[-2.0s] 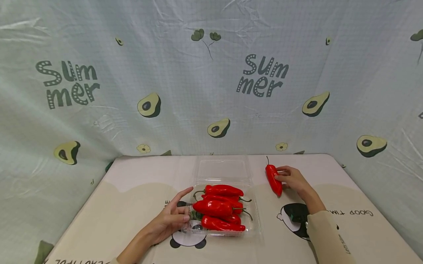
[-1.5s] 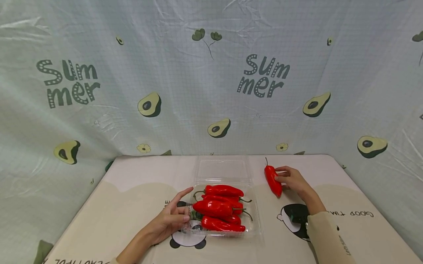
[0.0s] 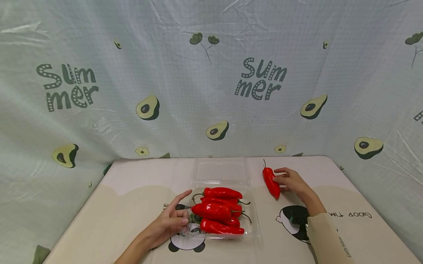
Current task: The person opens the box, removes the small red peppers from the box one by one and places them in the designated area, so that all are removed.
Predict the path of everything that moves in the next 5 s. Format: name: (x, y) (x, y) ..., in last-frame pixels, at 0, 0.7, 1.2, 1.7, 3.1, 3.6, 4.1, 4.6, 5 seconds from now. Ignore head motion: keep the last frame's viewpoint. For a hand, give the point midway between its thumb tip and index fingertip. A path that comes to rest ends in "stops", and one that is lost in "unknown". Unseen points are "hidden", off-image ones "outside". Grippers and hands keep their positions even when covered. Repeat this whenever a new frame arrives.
right hand: (271, 175) (272, 174) (273, 174) (274, 173) (258, 161) (235, 173) (211, 190) (200, 208) (199, 216)

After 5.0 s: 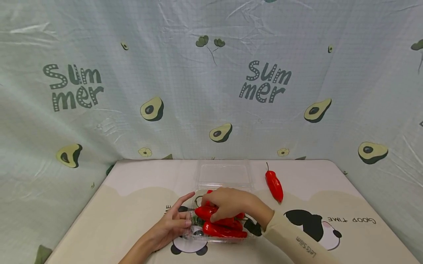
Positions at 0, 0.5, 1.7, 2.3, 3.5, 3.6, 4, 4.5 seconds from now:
small red pepper: (213, 214) (213, 216) (213, 216) (216, 209) (231, 195) (233, 195) (242, 192) (257, 189)
right hand: (204, 217) (203, 219) (203, 218) (207, 211) (222, 194) (225, 193) (235, 189) (250, 184)

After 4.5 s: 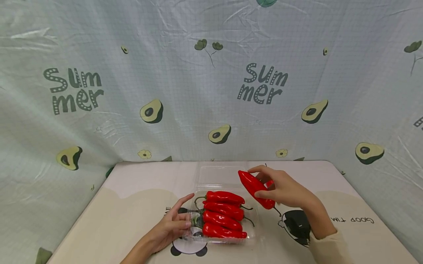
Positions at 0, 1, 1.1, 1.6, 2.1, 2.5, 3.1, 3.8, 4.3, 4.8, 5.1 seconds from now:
small red pepper: (256, 189) (275, 177) (276, 177) (280, 174) (285, 173) (287, 171) (290, 173) (291, 178) (290, 182) stops
right hand: (248, 184) (268, 171) (270, 170) (275, 168) (279, 166) (283, 165) (286, 166) (286, 169) (286, 173) (282, 178) (283, 179)

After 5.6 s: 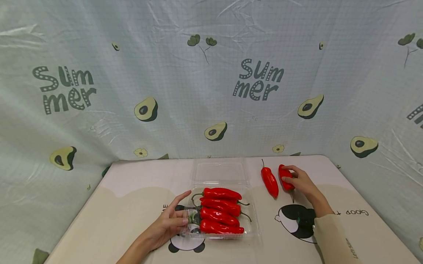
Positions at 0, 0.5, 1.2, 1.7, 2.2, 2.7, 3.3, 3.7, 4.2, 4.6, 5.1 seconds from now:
right hand: (280, 173) (280, 174) (282, 175) (281, 176) (282, 175) (283, 175) (284, 174) (284, 174) (286, 170) (284, 165) (274, 162)

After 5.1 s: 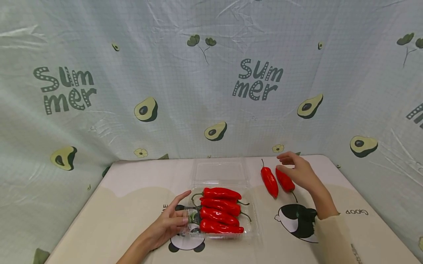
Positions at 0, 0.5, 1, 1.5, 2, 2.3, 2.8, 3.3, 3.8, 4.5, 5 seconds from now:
right hand: (274, 162) (261, 163) (253, 167) (246, 171) (236, 175) (225, 179) (217, 189) (215, 192) (215, 193) (211, 196) (210, 199)

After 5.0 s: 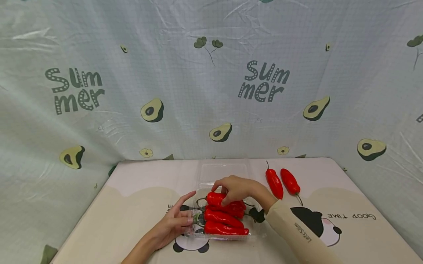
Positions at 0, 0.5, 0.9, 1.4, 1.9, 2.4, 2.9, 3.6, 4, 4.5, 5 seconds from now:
small red pepper: (225, 202) (226, 200) (228, 198) (231, 194) (239, 195) (245, 194) (251, 192) (263, 186) (266, 185) (269, 182) (273, 181)
right hand: (214, 200) (215, 200) (218, 198) (221, 192) (230, 192) (236, 191) (242, 187) (255, 181) (257, 179) (262, 176) (266, 174)

